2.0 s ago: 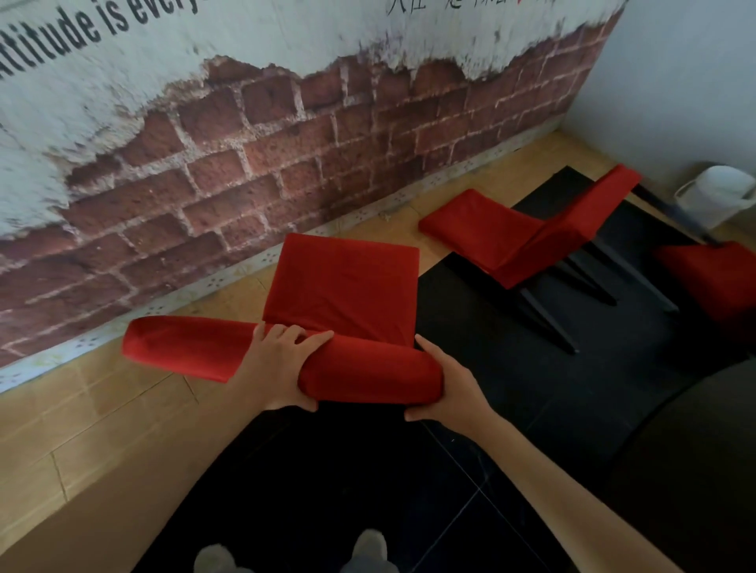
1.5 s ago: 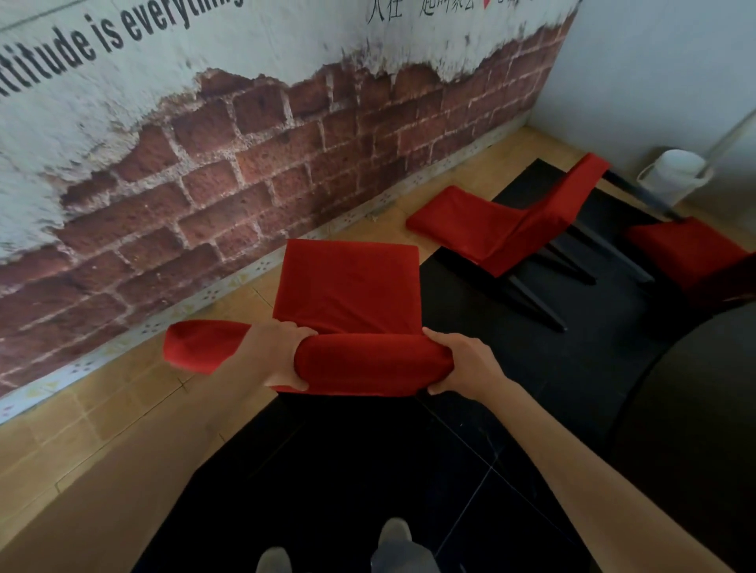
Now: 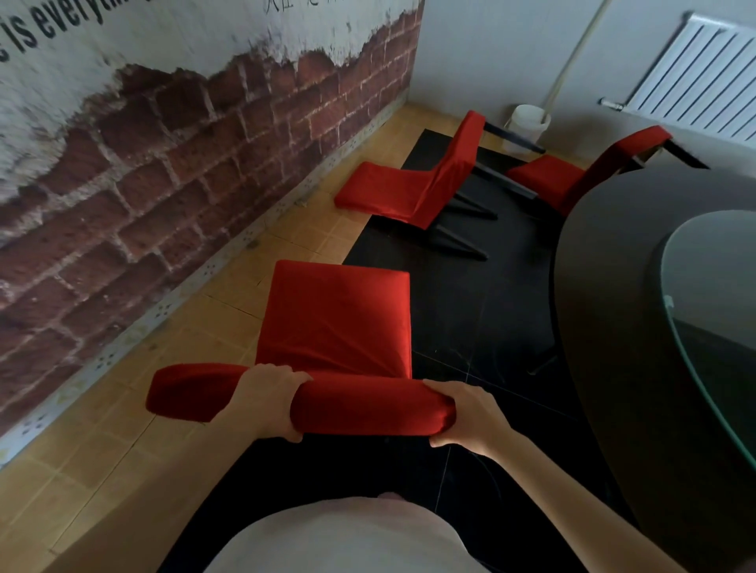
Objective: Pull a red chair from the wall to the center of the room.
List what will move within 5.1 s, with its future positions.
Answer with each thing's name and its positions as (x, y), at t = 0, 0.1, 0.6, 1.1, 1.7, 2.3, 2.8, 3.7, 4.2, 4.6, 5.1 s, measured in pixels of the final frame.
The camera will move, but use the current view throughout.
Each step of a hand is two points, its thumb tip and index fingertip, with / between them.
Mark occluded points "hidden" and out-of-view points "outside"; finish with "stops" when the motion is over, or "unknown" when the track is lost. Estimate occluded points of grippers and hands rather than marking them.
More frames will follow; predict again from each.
red covered chair: (337, 364) (337, 365) (354, 366) (354, 366) (354, 366) (354, 366) (354, 366) hidden hidden hidden hidden
left hand: (305, 436)/(312, 374) (306, 438)/(313, 370) (277, 388)/(245, 342) (67, 374)/(42, 326) (59, 252)/(71, 213) (145, 124)/(155, 100) (237, 90)/(247, 77) (339, 102)/(340, 100) (358, 156)/(354, 154) (366, 197)/(355, 194) (371, 202)/(354, 198)
right hand: (428, 441)/(422, 373) (425, 438)/(421, 372) (343, 379)/(338, 329) (171, 351)/(189, 306) (154, 271)/(195, 245) (210, 152)/(248, 140) (267, 114)/(301, 115) (372, 118)/(392, 128) (380, 161)/(394, 169) (384, 198)/(397, 204) (388, 204)/(405, 210)

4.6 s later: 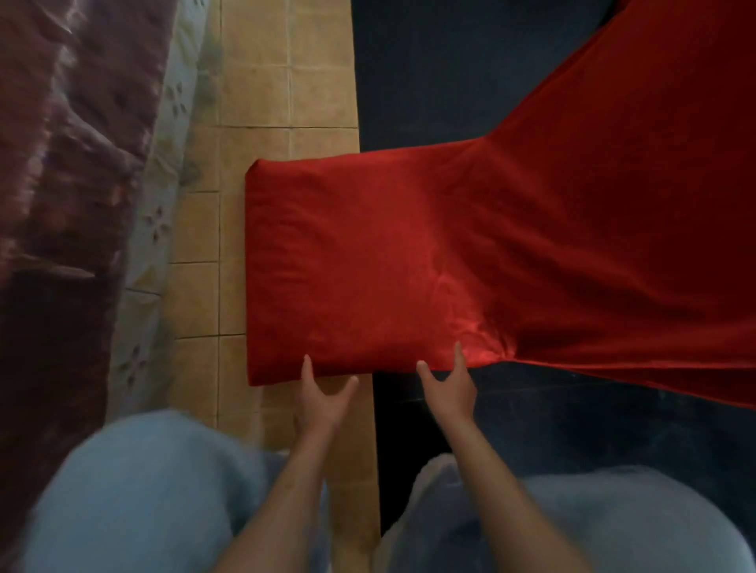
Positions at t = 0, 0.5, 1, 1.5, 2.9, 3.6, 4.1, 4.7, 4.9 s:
red chair with loose satin cover: (490, 248) (488, 257) (484, 252) (483, 258) (496, 433) (520, 408) (524, 356) (557, 289) (558, 259)
left hand: (356, 377)/(305, 355) (361, 339)/(301, 344) (361, 336)/(300, 344) (364, 345)/(300, 349) (283, 572)/outside (267, 501)/(139, 527) (263, 452)/(139, 467) (265, 370)/(144, 382) (264, 324)/(148, 338)
right hand: (418, 361)/(458, 343) (420, 336)/(473, 329) (419, 333)/(472, 328) (422, 341)/(473, 334) (386, 570)/(477, 555) (396, 492)/(499, 470) (398, 432)/(504, 420) (403, 359)/(500, 341) (402, 318)/(494, 298)

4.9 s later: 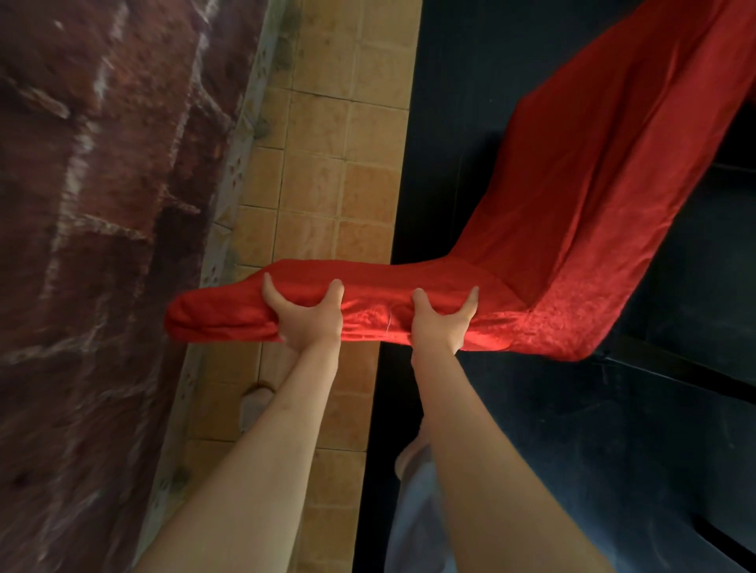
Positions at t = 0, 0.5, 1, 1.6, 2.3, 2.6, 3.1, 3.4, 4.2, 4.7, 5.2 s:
red chair with loose satin cover: (520, 272) (523, 242) (518, 249) (478, 256) (469, 258) (470, 260) (477, 265) (524, 263) outside outside hidden
left hand: (336, 279)/(267, 274) (343, 261)/(271, 259) (337, 247)/(267, 254) (277, 319)/(255, 255) (278, 309)/(257, 266) (276, 311)/(247, 272) (277, 310)/(238, 279) (292, 297)/(226, 260) (628, 431)/(458, 320) unknown
right hand: (417, 290)/(477, 287) (419, 269)/(474, 268) (424, 276)/(465, 263) (313, 321)/(332, 253) (319, 306)/(347, 271) (320, 304)/(351, 273) (326, 297)/(359, 272) (348, 280)/(389, 263) (596, 332)/(649, 295) outside outside

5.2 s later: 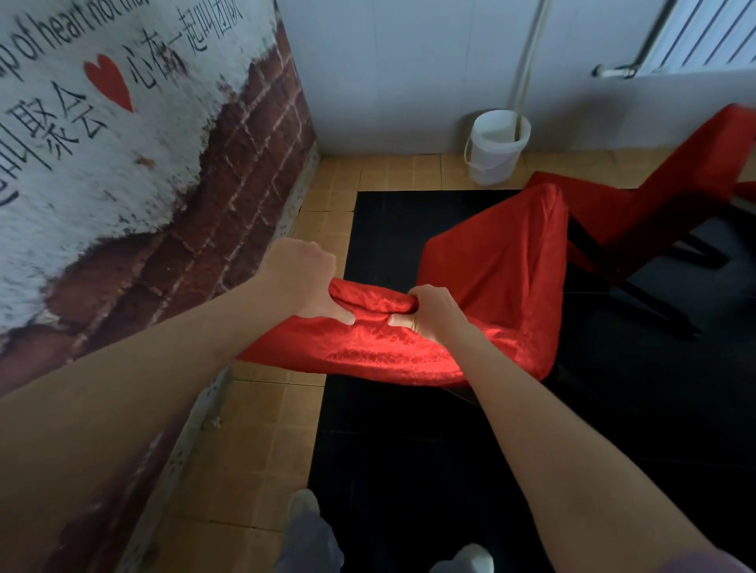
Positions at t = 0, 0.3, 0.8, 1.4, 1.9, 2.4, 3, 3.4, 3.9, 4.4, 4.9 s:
red chair with loose satin cover: (461, 307) (479, 321) (516, 330) (564, 332) (579, 330) (623, 326) (744, 341) outside (725, 366) (620, 364) (507, 432)
left hand: (361, 325)/(309, 285) (400, 317)/(371, 254) (465, 321)/(440, 270) (625, 328)/(545, 269) (524, 349)/(511, 256) (631, 355)/(557, 297) (632, 359)/(555, 312) (690, 360)/(597, 303) (675, 350)/(596, 285) (588, 359)/(551, 289) (459, 398)/(452, 326)
right hand: (379, 320)/(410, 316) (424, 324)/(456, 320) (500, 325)/(517, 319) (579, 330)/(571, 310) (640, 365)/(630, 266) (681, 343)/(679, 285) outside outside outside outside outside

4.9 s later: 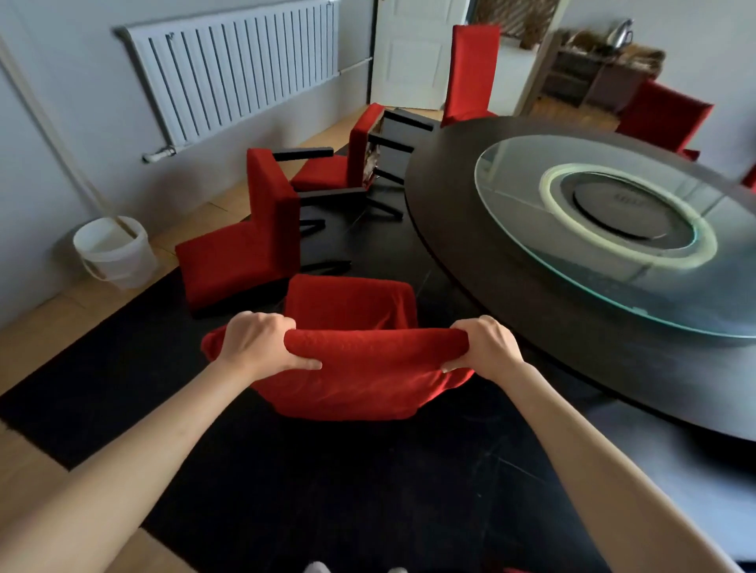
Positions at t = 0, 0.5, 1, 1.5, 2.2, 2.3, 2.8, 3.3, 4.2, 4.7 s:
red chair with loose satin cover: (351, 352) (363, 437) (356, 438) (371, 396) stops
left hand: (323, 363)/(282, 345) (314, 456)/(270, 429) (309, 456)/(275, 422) (93, 367)/(85, 322) (51, 240)/(49, 220) (60, 224)/(56, 204) (98, 188)/(91, 177) (146, 185)/(142, 182) (224, 280)/(209, 285) (226, 279)/(201, 287)
right hand: (437, 372)/(449, 345) (451, 458)/(465, 418) (435, 452)/(442, 389) (228, 353)/(247, 294) (144, 245)/(171, 218) (151, 228)/(177, 205) (172, 194)/(194, 181) (188, 189)/(209, 179) (242, 270)/(261, 265) (243, 272)/(264, 262)

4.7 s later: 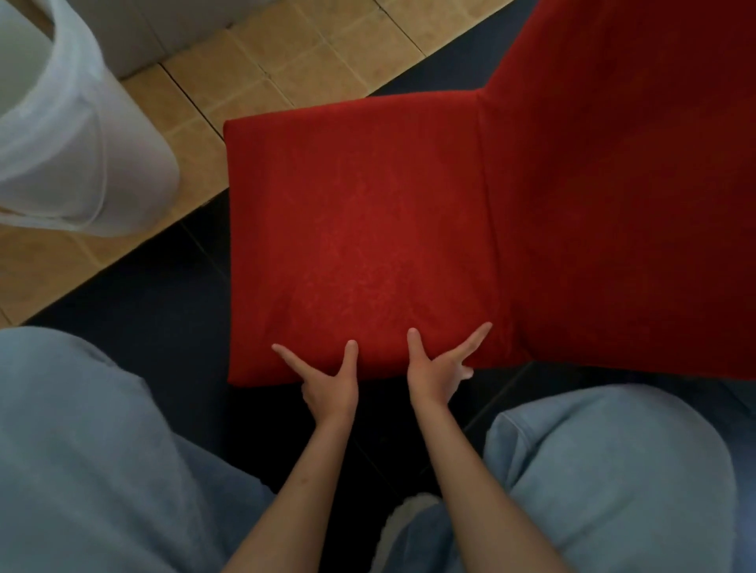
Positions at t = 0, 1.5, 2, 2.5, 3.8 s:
red covered chair: (490, 225) (487, 230) (488, 231) (492, 238) (432, 530)
left hand: (352, 339)/(272, 346) (333, 320)/(271, 383) (334, 323)/(271, 384) (325, 337)/(256, 408) outside
right hand: (411, 325)/(495, 320) (432, 312)/(512, 365) unknown

